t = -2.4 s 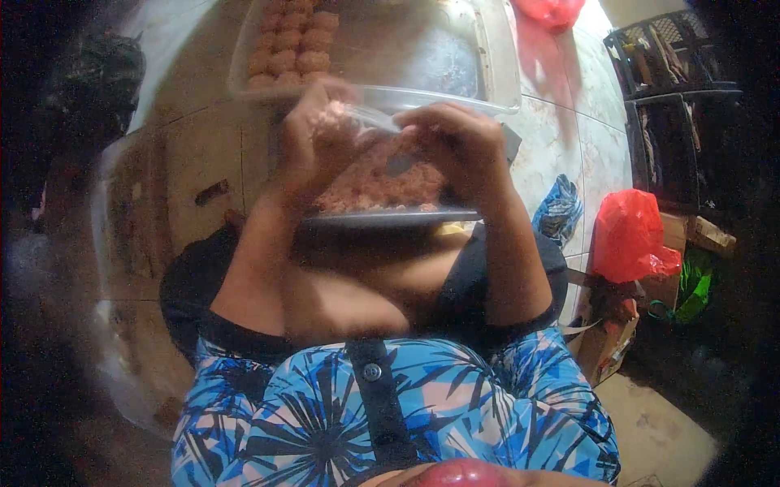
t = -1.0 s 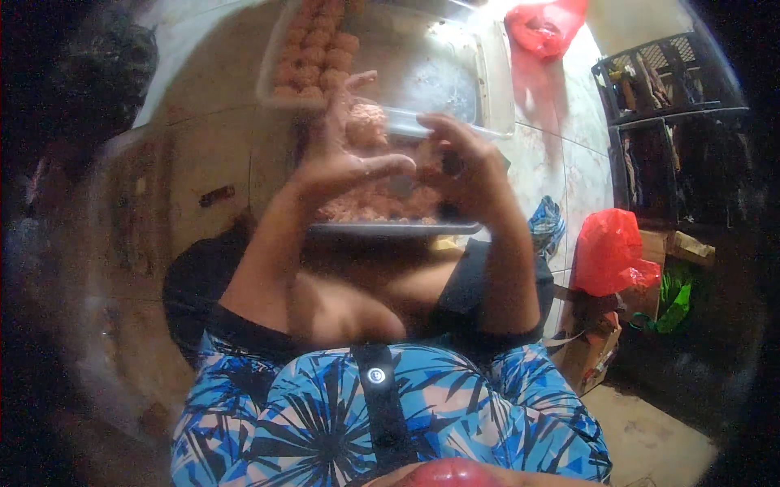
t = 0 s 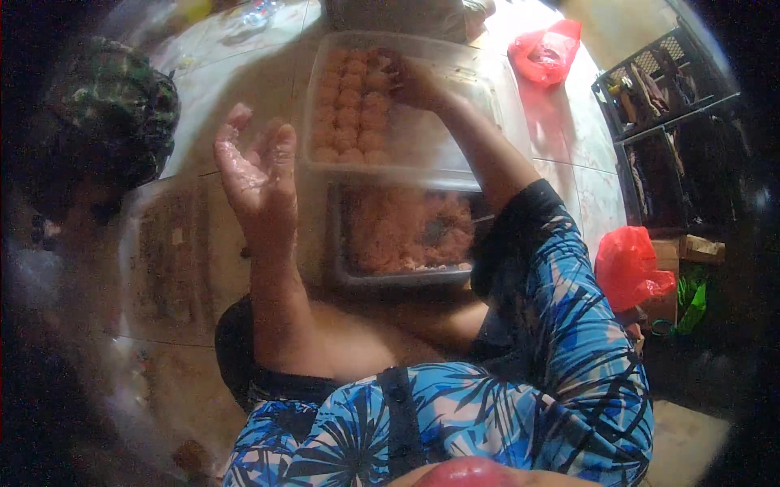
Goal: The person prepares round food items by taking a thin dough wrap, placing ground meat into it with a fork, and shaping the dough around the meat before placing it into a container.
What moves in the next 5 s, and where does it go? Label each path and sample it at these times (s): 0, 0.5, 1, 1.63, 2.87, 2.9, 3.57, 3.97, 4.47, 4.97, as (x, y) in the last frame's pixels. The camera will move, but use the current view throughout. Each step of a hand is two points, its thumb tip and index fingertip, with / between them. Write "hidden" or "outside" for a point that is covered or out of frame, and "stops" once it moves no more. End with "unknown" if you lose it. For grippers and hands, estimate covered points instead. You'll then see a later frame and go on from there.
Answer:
shaped meat dumpling: (381, 63) (386, 103) stops
stack of round yellow dough wrappers: (483, 283) (483, 283) (483, 283) (483, 283) (499, 236) (500, 237) (488, 240) (523, 226) (455, 202) (458, 220)
left hand: (295, 128)/(246, 107) (358, 151)/(347, 140) (424, 228)/(451, 202) (409, 232)/(429, 208) (388, 214)/(392, 211) (386, 214)/(392, 210) (384, 230)/(391, 208) (419, 224)/(424, 201) (420, 186)/(422, 163) (427, 210)/(425, 187)
right hand: (389, 87)/(378, 47) (438, 100)/(438, 67) (548, 190)/(554, 178) (499, 230)/(504, 226) (502, 234)/(506, 230) (504, 232)/(507, 228) (493, 242)/(496, 229) (519, 215)/(522, 214) (442, 218)/(466, 201) (441, 202)/(453, 181)

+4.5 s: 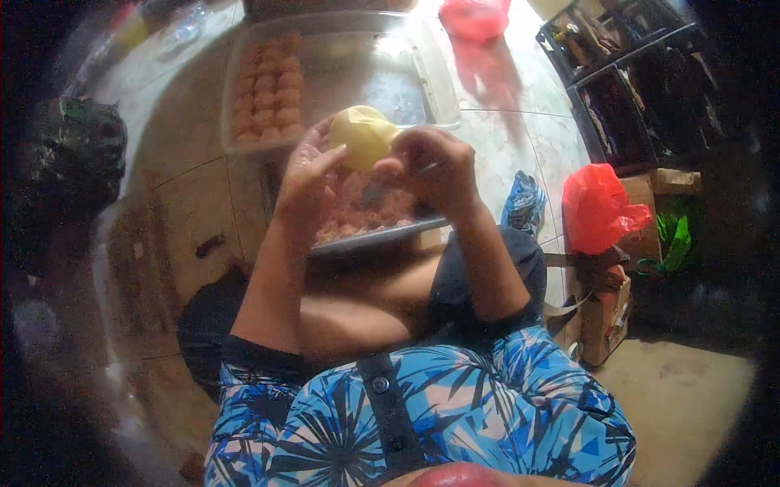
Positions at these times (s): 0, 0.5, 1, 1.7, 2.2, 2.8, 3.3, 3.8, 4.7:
stack of round yellow dough wrappers: (361, 138) (371, 162) (391, 165) (379, 181) (369, 173) (375, 208) (354, 179) (371, 175) (348, 174)
small crumpled dough scrap: hidden hidden hidden hidden (422, 119) (463, 176) (483, 208) stops
left hand: (347, 140)/(350, 118) (360, 166)/(358, 144) (370, 174)/(370, 140) (368, 167)/(366, 160) (353, 157)/(358, 160) (370, 189)/(369, 188) (355, 170)/(347, 162) (362, 173)/(361, 159) (343, 161)/(344, 158)
right hand: (377, 171)/(401, 149) (376, 155)/(384, 130) (393, 137)/(395, 131) (377, 158)/(385, 143) (425, 116)/(411, 117) (454, 122)/(454, 112) (368, 190)/(374, 149) (397, 139)/(387, 145) (398, 143)/(394, 127)

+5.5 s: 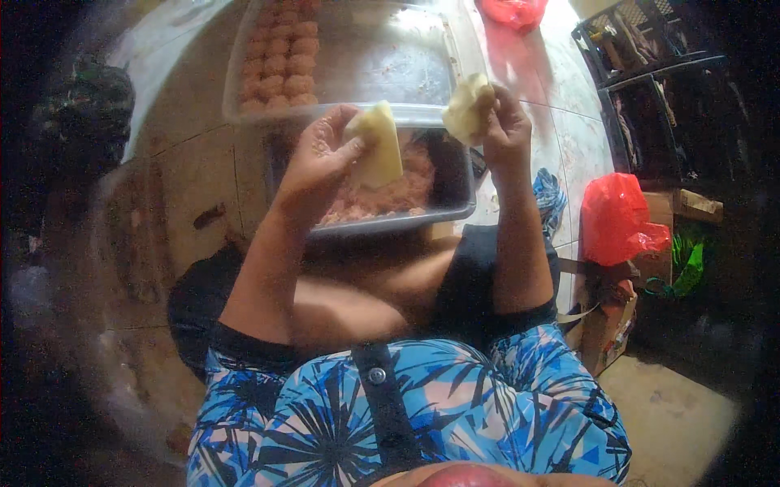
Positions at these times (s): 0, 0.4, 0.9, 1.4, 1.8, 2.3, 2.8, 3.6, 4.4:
metal fork: hidden hidden (392, 171) (392, 171) (392, 171) (400, 170) (399, 177) (378, 192) (386, 146)
stack of round yellow dough wrappers: (377, 145) (393, 143) (405, 78) stops
torn yellow dough wrapper: (468, 108) (452, 94) (436, 81) (446, 86) stops
single thin round dough wrapper: hidden hidden hidden hidden (364, 136) (302, 109) (311, 115) (304, 117) (340, 141)
left hand: (375, 135)/(374, 119) (388, 139)/(392, 106) (317, 95)/(307, 77) (340, 109)/(330, 85) (362, 126)/(360, 119) (281, 94)/(292, 79) (266, 96)/(293, 82) (291, 101)/(308, 85) (344, 125)/(339, 97)
right hand: (482, 98)/(470, 88) (403, 137)/(398, 135) (426, 82)/(424, 70) (445, 58)/(436, 56) (415, 146)/(412, 149) (405, 154)/(406, 144) (409, 170)/(408, 163) (387, 201)/(382, 190) (392, 153)/(392, 150)

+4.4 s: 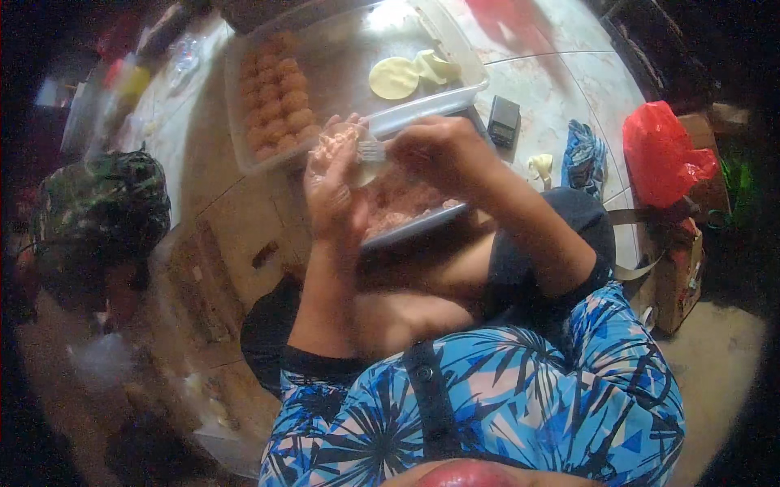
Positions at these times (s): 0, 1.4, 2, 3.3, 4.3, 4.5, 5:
metal fork: (379, 151) (418, 168) (389, 189) (385, 151) (395, 164) (411, 163) (380, 132)
single thin round dough wrapper: (350, 156) (268, 149) (288, 151) (369, 140) (302, 141) (310, 140) (343, 149)
left hand: (346, 142)/(336, 116) (211, 171)/(248, 132) (233, 151)/(277, 113) (326, 134)/(356, 110) (252, 141)/(280, 115) (252, 143)/(293, 114) (286, 139)/(334, 111)
right hand: (397, 153)/(398, 150) (432, 159)/(429, 155) (410, 185)/(406, 177) (407, 150)/(405, 147) (415, 170)/(402, 160) (435, 163)/(426, 157) (406, 139)/(396, 125)

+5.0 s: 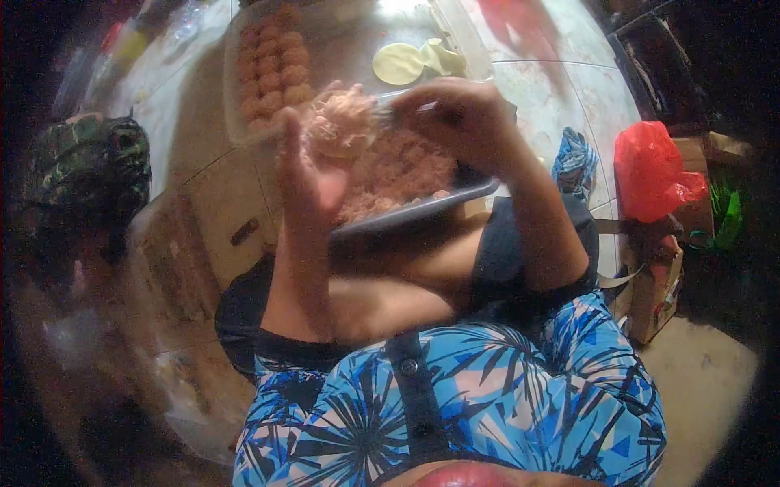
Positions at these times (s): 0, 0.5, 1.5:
single thin round dough wrapper: (340, 125) (360, 134) (348, 124)
left hand: (282, 109)/(334, 86) (339, 117)/(359, 92) (290, 108)/(342, 89)

